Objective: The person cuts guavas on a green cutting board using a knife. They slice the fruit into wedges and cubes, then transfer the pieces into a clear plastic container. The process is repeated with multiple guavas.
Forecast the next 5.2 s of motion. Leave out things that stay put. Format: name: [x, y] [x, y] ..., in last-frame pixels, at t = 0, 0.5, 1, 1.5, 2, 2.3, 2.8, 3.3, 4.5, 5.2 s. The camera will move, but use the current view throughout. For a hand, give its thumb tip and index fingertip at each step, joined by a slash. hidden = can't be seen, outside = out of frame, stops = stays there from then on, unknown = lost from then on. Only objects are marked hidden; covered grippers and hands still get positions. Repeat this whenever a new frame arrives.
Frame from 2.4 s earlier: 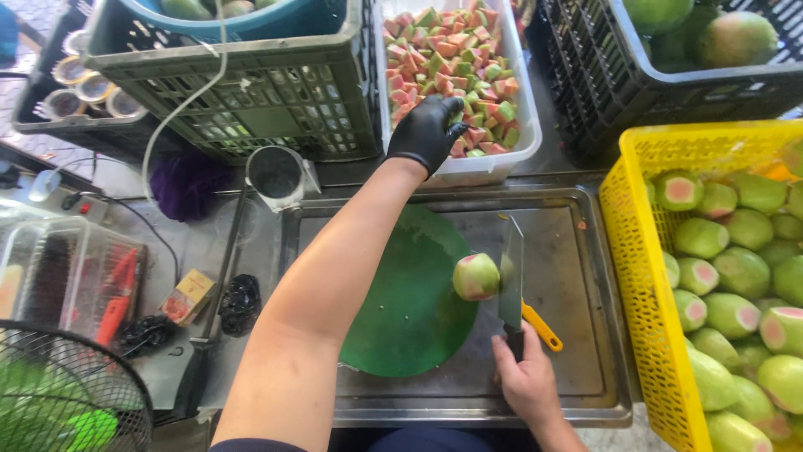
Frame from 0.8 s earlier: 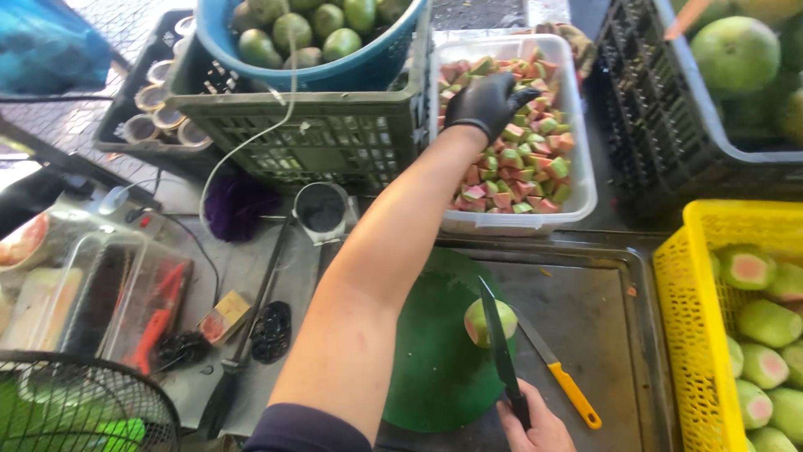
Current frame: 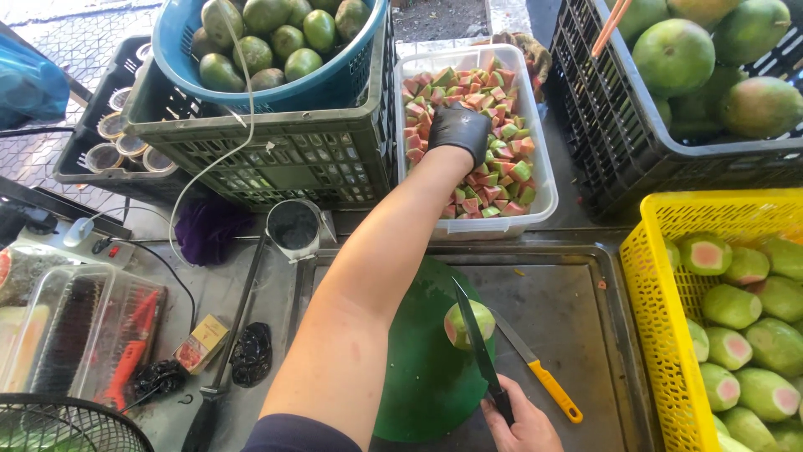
large black-handled knife: [481, 349] [488, 342] [501, 328] [519, 359] [479, 369] [479, 367] [480, 375] [480, 379] [471, 378] [436, 373]
peeled guava: [468, 325] [468, 325] [478, 328] [428, 331] [415, 354] [409, 365] [407, 354] [420, 356] [411, 378] [419, 331]
left hand: [480, 140]/[480, 134] [491, 122]/[489, 95] [495, 350]/[479, 299] [412, 339]/[423, 301] [406, 372]/[415, 333] [406, 388]/[417, 353] [407, 350]/[420, 332] [424, 388]/[417, 334] [423, 417]/[400, 353] [425, 360]/[394, 313]
right hand: [486, 406]/[492, 375] [491, 401]/[497, 373] [495, 389]/[498, 368] [513, 413]/[511, 406] [482, 435]/[483, 402] [483, 437]/[484, 406] [484, 440]/[484, 409] [486, 443]/[489, 412] [479, 442]/[484, 406] [452, 436]/[461, 406]

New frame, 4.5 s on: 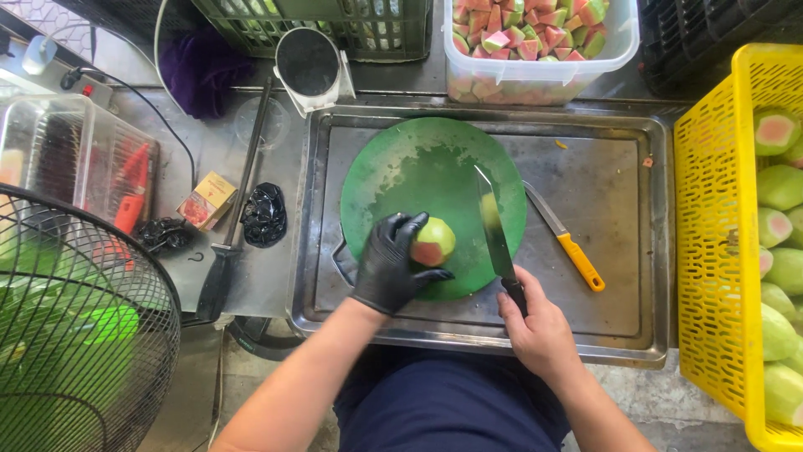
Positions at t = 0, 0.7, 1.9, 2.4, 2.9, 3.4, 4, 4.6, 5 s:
large black-handled knife: [497, 241] [463, 233] [466, 238] [467, 235] [459, 226] [471, 247] [474, 252] [479, 249] [466, 247]
peeled guava: [432, 241] [440, 197] [446, 207] [445, 205] [443, 208] [424, 198] [416, 214] [418, 225] [426, 225]
left hand: [443, 277]/[425, 213] [445, 226]/[416, 174] [518, 176]/[502, 153] [514, 180]/[485, 182] [505, 180]/[499, 175] [441, 186]/[424, 141] [402, 224]/[407, 183] [421, 253]/[412, 201] [430, 249]/[414, 211]
right hand: [502, 298]/[507, 267] [478, 291]/[487, 265] [477, 280]/[489, 266] [476, 278]/[490, 270] [467, 259]/[482, 255] [491, 301]/[497, 290] [490, 299]/[493, 284] [491, 300]/[498, 276] [482, 290]/[489, 270]

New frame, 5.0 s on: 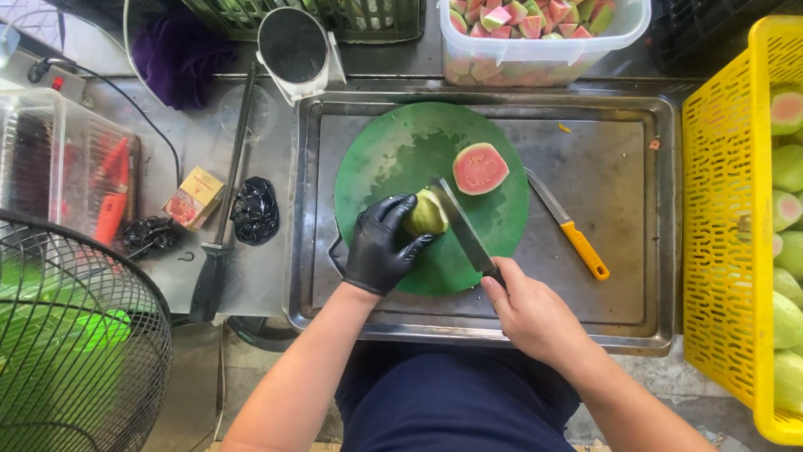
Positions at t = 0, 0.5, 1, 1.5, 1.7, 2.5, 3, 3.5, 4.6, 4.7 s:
large black-handled knife: [468, 236] [455, 230] [460, 247] [448, 246] [447, 244] [422, 239] [423, 250] [426, 242] [413, 234] [411, 235]
left hand: [430, 238]/[412, 200] [424, 235]/[406, 201] [423, 235]/[403, 200] [416, 237]/[397, 206] [414, 237]/[398, 207] [364, 197]/[363, 173] [440, 154]/[439, 136] [433, 150]/[437, 130] [381, 233]/[374, 212] [377, 232]/[375, 213]
right hand: [486, 281]/[493, 259] [472, 264]/[489, 265] [480, 287]/[487, 282] [466, 299]/[473, 274] [469, 298]/[475, 275] [449, 299]/[450, 262] [444, 303]/[449, 270] [448, 294]/[451, 260] [435, 284]/[437, 254] [433, 289]/[434, 258]

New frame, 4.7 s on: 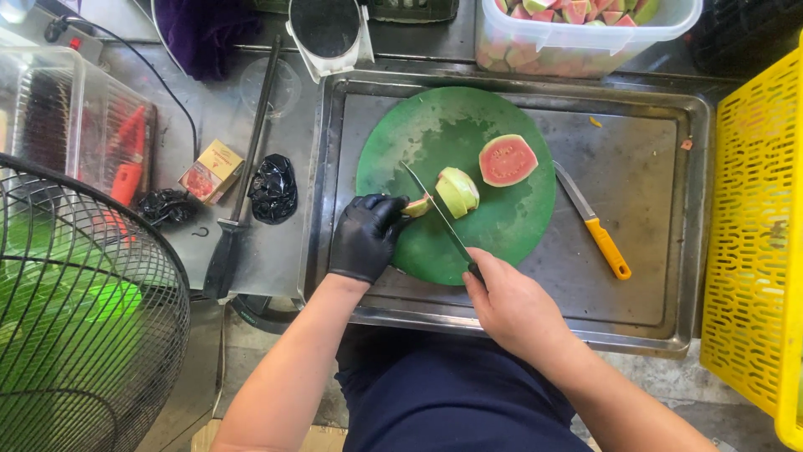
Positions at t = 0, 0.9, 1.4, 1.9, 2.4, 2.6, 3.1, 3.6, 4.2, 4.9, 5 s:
large black-handled knife: [447, 223] [431, 224] [499, 221] [541, 249] [552, 232] [522, 227] [500, 242] [500, 235] [497, 224] [488, 234] [486, 233]
peeled guava: [457, 192] [457, 192] [457, 192] [457, 192] [457, 194] [464, 192] [457, 207] stops
small guava wedge: [417, 207] [419, 197] [438, 190] outside hidden hidden hidden hidden hidden hidden hidden
left hand: [407, 218]/[407, 199] [403, 213]/[400, 200] [433, 204]/[439, 180] outside [457, 225]/[477, 171] [473, 223]/[474, 173] [463, 231]/[460, 179] [449, 243]/[447, 203] [449, 238]/[445, 207] stops
right hand: [467, 279]/[469, 248] [456, 273]/[466, 267] [510, 283]/[512, 261] [540, 310]/[541, 299] [549, 290]/[550, 274] [525, 282]/[531, 261] [512, 295]/[516, 253] [509, 288]/[512, 254] [514, 275]/[518, 245] [511, 289]/[516, 263] [511, 290]/[516, 266]

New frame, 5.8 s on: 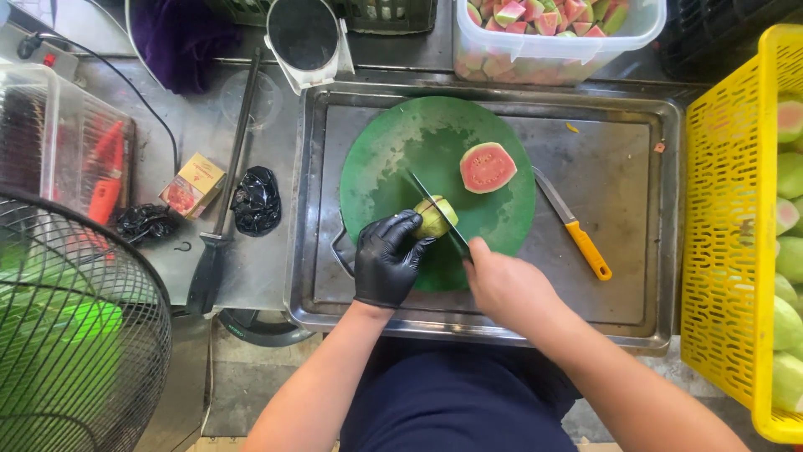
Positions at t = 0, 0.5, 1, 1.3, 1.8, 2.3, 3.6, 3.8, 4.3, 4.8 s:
large black-handled knife: [443, 220] [462, 248] [435, 218] [460, 242] [444, 239] [466, 226] [622, 184] [619, 196] [608, 202] [585, 200]
peeled guava: [434, 217] [433, 215] [435, 215] [436, 211] [435, 215] [435, 216] outside outside hidden hidden
pink-fleshed guava half: [488, 167] [488, 167] [488, 167] [488, 167] [488, 167] [488, 167] [488, 167] [488, 167] [492, 168] [458, 184]
left hand: [428, 242]/[417, 219] [429, 242]/[417, 219] [427, 241]/[417, 219] [427, 239]/[416, 226] [426, 243]/[418, 231] [449, 254]/[403, 193] outside outside [496, 188]/[497, 136] [443, 214]/[457, 162]
right hand: [469, 268]/[480, 260] [491, 304]/[493, 278] [457, 268]/[465, 245] [490, 304]/[496, 284] [468, 284]/[479, 274] [487, 280]/[491, 258] [615, 216]/[594, 220] [610, 229]/[594, 230] [591, 243]/[581, 238] [581, 249]/[581, 232]

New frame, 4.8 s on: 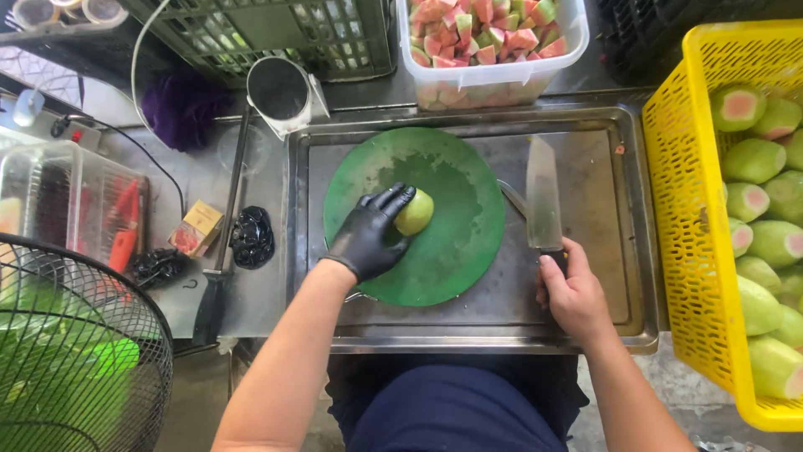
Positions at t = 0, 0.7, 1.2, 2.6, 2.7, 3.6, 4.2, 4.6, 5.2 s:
large black-handled knife: [543, 213] [451, 234] [428, 213] [429, 196] [431, 189] [421, 219] [432, 247] [467, 282] [442, 244]
left hand: [407, 240]/[412, 191] [416, 245]/[397, 203] [412, 237]/[392, 203] stops
right hand: [544, 261]/[545, 245] [467, 272]/[475, 261] [444, 252]/[458, 249] [444, 232]/[452, 228] [448, 230]/[455, 211] [437, 262]/[451, 259] [447, 286]/[460, 284] [490, 332]/[508, 328] [464, 285]/[481, 284]

